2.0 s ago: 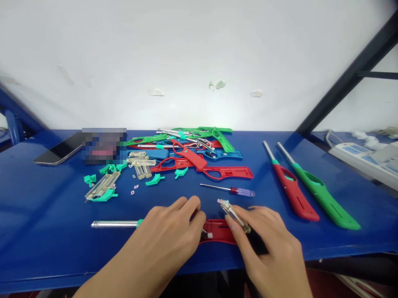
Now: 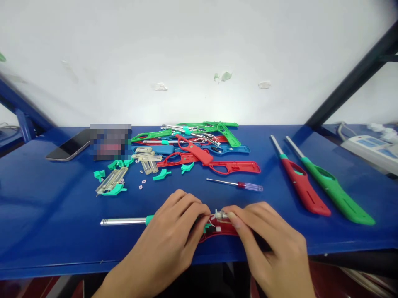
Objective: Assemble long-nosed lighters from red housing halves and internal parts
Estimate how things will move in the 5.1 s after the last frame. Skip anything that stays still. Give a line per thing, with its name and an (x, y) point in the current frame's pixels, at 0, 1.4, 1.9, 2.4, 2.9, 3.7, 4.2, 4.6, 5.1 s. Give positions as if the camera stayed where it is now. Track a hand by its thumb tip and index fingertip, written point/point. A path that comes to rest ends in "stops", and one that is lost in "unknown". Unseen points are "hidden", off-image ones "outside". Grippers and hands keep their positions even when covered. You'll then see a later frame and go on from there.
clear gas reservoir: (228, 216) (227, 219) (226, 220) (224, 222) (230, 222) stops
left hand: (205, 216)/(212, 222) (206, 221)/(213, 227) (206, 222)/(213, 227) (202, 221)/(214, 227) (199, 236)/(210, 224) (190, 234)/(209, 227) (191, 234)/(209, 225) (193, 234)/(213, 217) (182, 237)/(220, 225)
right hand: (234, 216)/(224, 216) (237, 218)/(226, 217) (235, 219)/(224, 217) (232, 219)/(223, 220) (235, 218)/(230, 223) (234, 218)/(230, 226) (240, 219)/(226, 218) (239, 218)/(230, 224) (242, 220)/(228, 219)

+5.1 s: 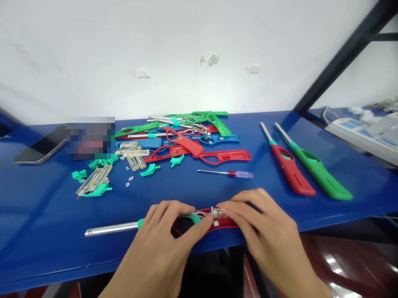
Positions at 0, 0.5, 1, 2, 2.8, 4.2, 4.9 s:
red lighter body with metal nozzle: (197, 221) (197, 219) (199, 218) (200, 222) (201, 222) (184, 220) (184, 220)
clear gas reservoir: (221, 214) (221, 213) (229, 212) (230, 211) (229, 212) (224, 212) (224, 212)
left hand: (174, 232)/(212, 216) (182, 230)/(211, 218) (183, 228)/(209, 213) (190, 225)/(205, 207) (190, 227)/(206, 213) (98, 171)/(106, 167) (118, 178)/(136, 168)
right hand: (234, 209)/(220, 209) (233, 219)/(221, 213) (227, 222)/(221, 212) (226, 227)/(218, 218) (228, 228)/(218, 218) unknown

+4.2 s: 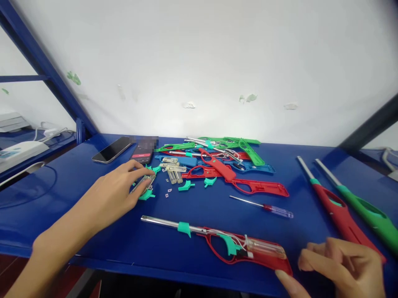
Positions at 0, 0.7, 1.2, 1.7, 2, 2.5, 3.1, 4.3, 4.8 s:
red housing cover half: (221, 167) (221, 167) (221, 167) (217, 163) (220, 156) (232, 174) (250, 246) (242, 245) (245, 246)
left hand: (150, 178)/(152, 175) (165, 187)/(178, 181) (164, 187)/(178, 175) (156, 199)/(171, 179) (155, 193)/(169, 176) (159, 190)/(170, 188) (197, 229)/(208, 211) (202, 233)/(213, 240) (197, 232)/(213, 235)

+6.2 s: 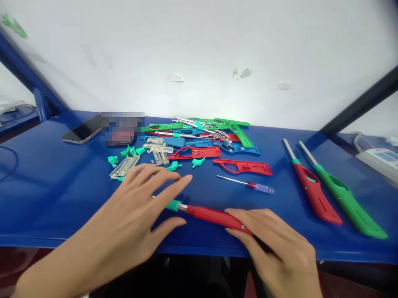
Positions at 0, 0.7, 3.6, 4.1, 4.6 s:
red lighter body with metal nozzle: (204, 214) (207, 217) (223, 224) (206, 220) (198, 215)
red housing cover half: (216, 219) (221, 222) (233, 231) (222, 228) (215, 212)
left hand: (180, 208)/(191, 186) (184, 218)/(197, 202) (188, 232)/(217, 223) (194, 223)/(207, 205) (177, 197)/(184, 185)

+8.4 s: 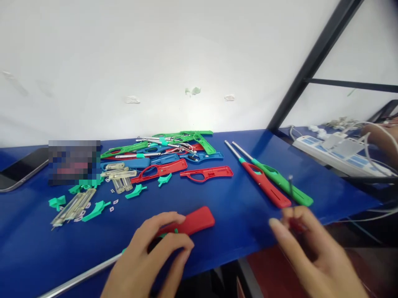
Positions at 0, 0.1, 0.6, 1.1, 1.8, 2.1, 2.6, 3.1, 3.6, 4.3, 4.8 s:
red lighter body with metal nozzle: hidden (174, 229) (170, 239) (161, 230) (141, 233) (134, 240) (132, 241) (131, 239) stops
red housing cover half: hidden (188, 225) (183, 239) (173, 226) (177, 219) (189, 228) (189, 230) (189, 229) (193, 232) stops
purple-handled screwdriver: (294, 215) (273, 225) (213, 245) (224, 220) (248, 213) (246, 219) (237, 222) (239, 225) (245, 215) (240, 213) (242, 213)
right hand: (270, 224)/(283, 232) (244, 227)/(260, 239) (201, 241)/(196, 235) (208, 217)/(211, 207) (258, 202)/(252, 211) (263, 204)/(248, 218) (246, 215)/(236, 231) (259, 209)/(243, 229) (269, 201)/(251, 220) (264, 200)/(247, 217) (266, 199)/(249, 216)

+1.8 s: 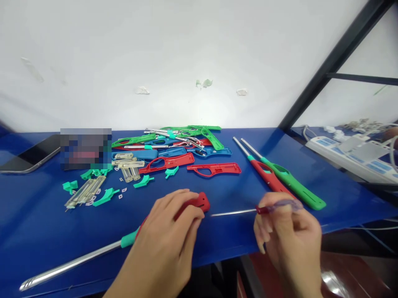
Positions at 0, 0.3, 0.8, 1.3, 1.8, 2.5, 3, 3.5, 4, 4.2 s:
red lighter body with metal nozzle: (149, 222) (142, 228) (140, 228) (140, 227) (143, 226) stops
red housing cover half: (184, 211) (195, 221) (195, 223) (195, 222) (200, 225) stops
purple-handled screwdriver: (257, 210) (255, 215) (246, 218) (249, 221) (255, 211) (250, 209) stops
left hand: (191, 217)/(204, 216) (191, 224)/(203, 224) (188, 222)/(201, 231) (189, 222)/(200, 227) (196, 219)/(205, 216) (197, 221)/(212, 211) (196, 219)/(209, 207) (193, 220)/(209, 208) (193, 222)/(211, 210) (193, 221)/(214, 208)
right hand: (269, 200)/(261, 209) (276, 202)/(257, 216) (257, 212)/(245, 227) (271, 207)/(252, 226) (284, 199)/(262, 217) (277, 197)/(257, 214) (280, 197)/(259, 213) (279, 196)/(258, 210) (280, 198)/(259, 213) (275, 200)/(257, 214)

